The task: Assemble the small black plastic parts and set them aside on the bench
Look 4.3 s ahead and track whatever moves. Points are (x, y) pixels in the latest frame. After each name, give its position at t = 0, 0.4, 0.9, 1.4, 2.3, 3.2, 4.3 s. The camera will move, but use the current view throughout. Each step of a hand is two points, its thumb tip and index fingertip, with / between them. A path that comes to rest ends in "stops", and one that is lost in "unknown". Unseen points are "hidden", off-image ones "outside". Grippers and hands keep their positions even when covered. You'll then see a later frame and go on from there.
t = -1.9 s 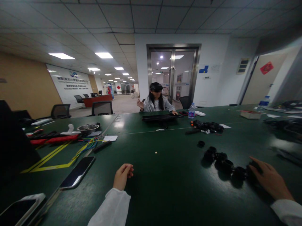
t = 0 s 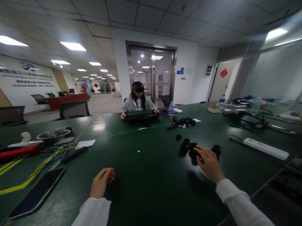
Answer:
small black round plastic part: (184, 148) (183, 147) (176, 147) (129, 176) (131, 170) (129, 171) (130, 174)
left hand: (112, 169)/(113, 170) (112, 169)/(113, 170) (113, 169)/(114, 170) (129, 183)/(129, 171) (129, 178)/(127, 164) (125, 175)/(125, 166) (122, 170)/(122, 180)
right hand: (198, 156)/(195, 148) (183, 148)/(182, 145) (175, 150)/(174, 145) (134, 174)/(131, 168) (134, 167)/(132, 165) (132, 172)/(132, 166) (131, 177)/(130, 170)

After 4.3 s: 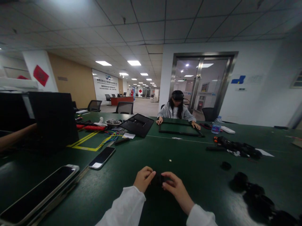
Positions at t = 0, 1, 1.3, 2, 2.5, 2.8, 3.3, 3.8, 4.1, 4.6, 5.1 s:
left hand: (155, 171)/(154, 181) (158, 180)/(157, 172) (154, 171)/(152, 181) (158, 181)/(158, 170) (158, 177)/(156, 171) (159, 179)/(159, 171) (159, 180)/(158, 170) (156, 174)/(155, 180) (155, 174)/(153, 180) (155, 175)/(155, 173) (156, 176)/(154, 181)
right hand: (164, 183)/(163, 175) (167, 177)/(166, 172) (163, 184)/(163, 178) (166, 180)/(167, 174) (166, 183)/(166, 175) (166, 183)/(167, 175) (168, 178)/(167, 175) (165, 179)/(163, 176) stops

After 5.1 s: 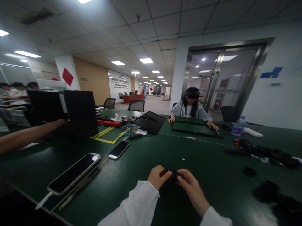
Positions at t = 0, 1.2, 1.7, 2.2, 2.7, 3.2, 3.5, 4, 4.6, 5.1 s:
left hand: (170, 173)/(168, 177) (172, 181)/(171, 167) (168, 172)/(166, 175) (169, 175)/(169, 167) (171, 176)/(169, 174) (172, 181)/(170, 172) (170, 175)/(170, 167) (172, 178)/(169, 178) (171, 179)/(169, 171) (172, 183)/(172, 169)

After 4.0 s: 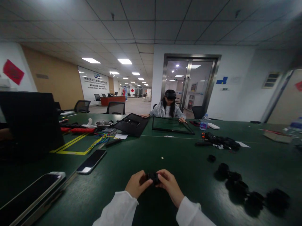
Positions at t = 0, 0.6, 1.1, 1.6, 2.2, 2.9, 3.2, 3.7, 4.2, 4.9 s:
left hand: (150, 179)/(148, 180) (149, 181)/(148, 173) (151, 184)/(151, 170) (149, 179)/(146, 179) (149, 179)/(151, 171) (151, 185)/(151, 171) (149, 176)/(147, 182) (150, 180)/(148, 166) (151, 183)/(151, 175) (151, 182)/(150, 172)

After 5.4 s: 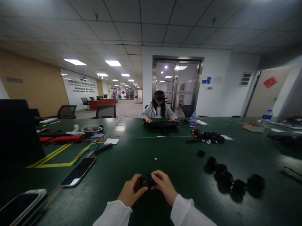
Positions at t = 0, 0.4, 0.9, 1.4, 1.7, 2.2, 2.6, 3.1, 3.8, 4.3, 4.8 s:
left hand: (145, 186)/(144, 179) (142, 181)/(138, 190) (144, 185)/(145, 174) (144, 182)/(143, 181) (143, 181)/(143, 172) (144, 185)/(143, 171) (141, 177)/(138, 186) (143, 183)/(144, 177) (142, 184)/(142, 171) (140, 178)/(137, 186) (142, 181)/(143, 173)
right hand: (152, 175)/(151, 177) (150, 180)/(150, 178) (152, 176)/(151, 176) (151, 178)/(150, 178) (150, 181)/(150, 177) (152, 179)/(152, 174) (149, 184)/(150, 178) (152, 177)/(152, 175) (153, 176)/(153, 174) (150, 183)/(150, 178) (152, 178)/(152, 175)

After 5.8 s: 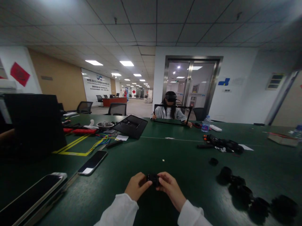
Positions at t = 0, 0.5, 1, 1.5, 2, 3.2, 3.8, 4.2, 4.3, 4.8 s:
left hand: (150, 181)/(148, 183) (151, 186)/(149, 178) (151, 186)/(151, 172) (149, 182)/(145, 185) (150, 182)/(150, 173) (150, 183)/(150, 172) (149, 181)/(145, 187) (151, 184)/(148, 181) (150, 181)/(147, 178) (151, 186)/(151, 177)

